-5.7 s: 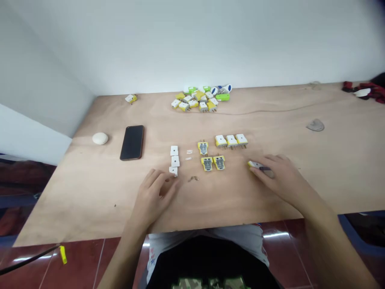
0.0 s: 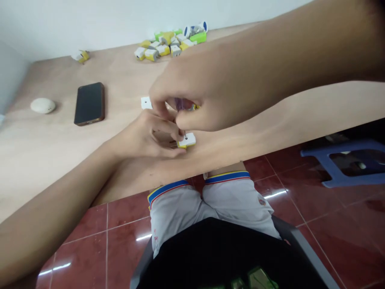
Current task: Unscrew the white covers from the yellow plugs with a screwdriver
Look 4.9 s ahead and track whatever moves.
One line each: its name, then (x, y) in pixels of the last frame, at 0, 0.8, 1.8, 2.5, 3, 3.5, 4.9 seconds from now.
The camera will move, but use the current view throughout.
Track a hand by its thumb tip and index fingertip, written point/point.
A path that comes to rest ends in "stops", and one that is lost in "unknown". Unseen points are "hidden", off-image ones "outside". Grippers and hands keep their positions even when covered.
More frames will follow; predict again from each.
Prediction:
purple-handled screwdriver: (183, 107) (188, 107) (191, 107) (190, 107) (191, 108) (192, 108) (189, 110)
right hand: (173, 113)/(184, 120) (183, 128)/(175, 124) (186, 116)/(177, 120) (186, 114)/(180, 117) unknown

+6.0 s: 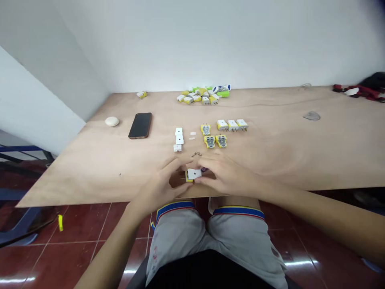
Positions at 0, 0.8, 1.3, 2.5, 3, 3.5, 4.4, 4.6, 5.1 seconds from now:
purple-handled screwdriver: (204, 170) (205, 136) (206, 107) (208, 142) (211, 142) (211, 146) (213, 153) stops
yellow plug: (192, 176) (174, 181) (188, 175) (203, 166) stops
white plug cover: (194, 173) (178, 155) stops
left hand: (191, 182)/(195, 161) (170, 188)/(171, 187) (184, 181)/(186, 181) (200, 173)/(200, 174) stops
right hand: (195, 179)/(186, 170) (171, 162)/(183, 159) (200, 91)/(194, 109) (199, 125)/(216, 135) (191, 110)/(208, 136) (199, 125)/(196, 136) (207, 145)/(207, 150) (210, 149)/(221, 152) (220, 146)/(227, 158)

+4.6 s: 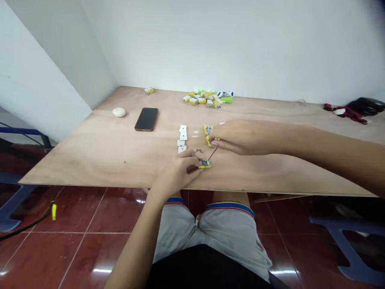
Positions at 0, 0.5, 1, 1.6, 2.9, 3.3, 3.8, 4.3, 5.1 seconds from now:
purple-handled screwdriver: (215, 149) (215, 150) (214, 151) (216, 146) (216, 144) (218, 142) (220, 140) (224, 146) (218, 156)
right hand: (213, 145)/(222, 149) (222, 143)/(227, 155) (218, 146)/(213, 156) (214, 145)/(214, 152) (213, 142)/(202, 142) (213, 144)/(202, 143) (215, 143)/(206, 141) (217, 150)/(212, 151) (216, 153)/(226, 159)

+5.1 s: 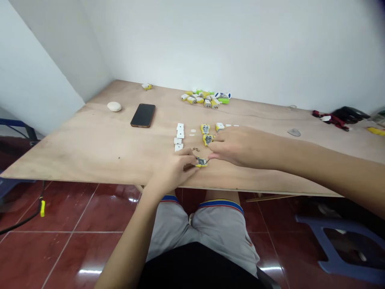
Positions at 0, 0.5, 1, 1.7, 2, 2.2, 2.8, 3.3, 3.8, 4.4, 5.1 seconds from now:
purple-handled screwdriver: (214, 155) (217, 147) (216, 149) (216, 146) (215, 146) (216, 145) (218, 155) (208, 163) (204, 154) stops
left hand: (197, 166)/(198, 169) (197, 167)/(198, 169) (196, 167)/(198, 168) (196, 167)/(199, 168) (197, 167)/(199, 168) (197, 167)/(199, 168) (197, 169)/(195, 171) (198, 168)/(197, 172) (197, 161)/(196, 161) (191, 147)/(191, 155) (193, 149)/(193, 152)
right hand: (212, 152)/(222, 158) (211, 150)/(219, 156) (205, 149)/(207, 157) (210, 146)/(207, 151) (209, 147)/(202, 149) (210, 148)/(193, 138) (210, 157)/(217, 163) (204, 162)/(206, 167) (200, 153)/(202, 158) (198, 151)/(198, 155) (198, 150)/(198, 152)

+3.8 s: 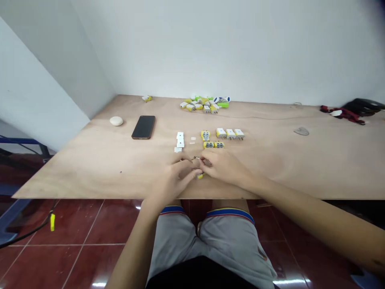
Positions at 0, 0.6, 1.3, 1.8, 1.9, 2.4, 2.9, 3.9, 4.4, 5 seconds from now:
left hand: (198, 171)/(197, 171) (192, 156)/(193, 164) (194, 158)/(194, 161) (196, 157)/(197, 155) (196, 156)/(197, 155) (199, 157)/(196, 161) (198, 156)/(196, 162) (196, 153)/(197, 160) (195, 153)/(196, 159) (191, 148)/(191, 151)
right hand: (201, 161)/(204, 166) (199, 159)/(200, 163) (199, 159)/(199, 160) (198, 157)/(198, 158) (199, 156)/(198, 158) (202, 158)/(197, 154) (204, 157)/(196, 154) (203, 157)/(199, 158) (206, 154)/(200, 155) (207, 181)/(199, 177)

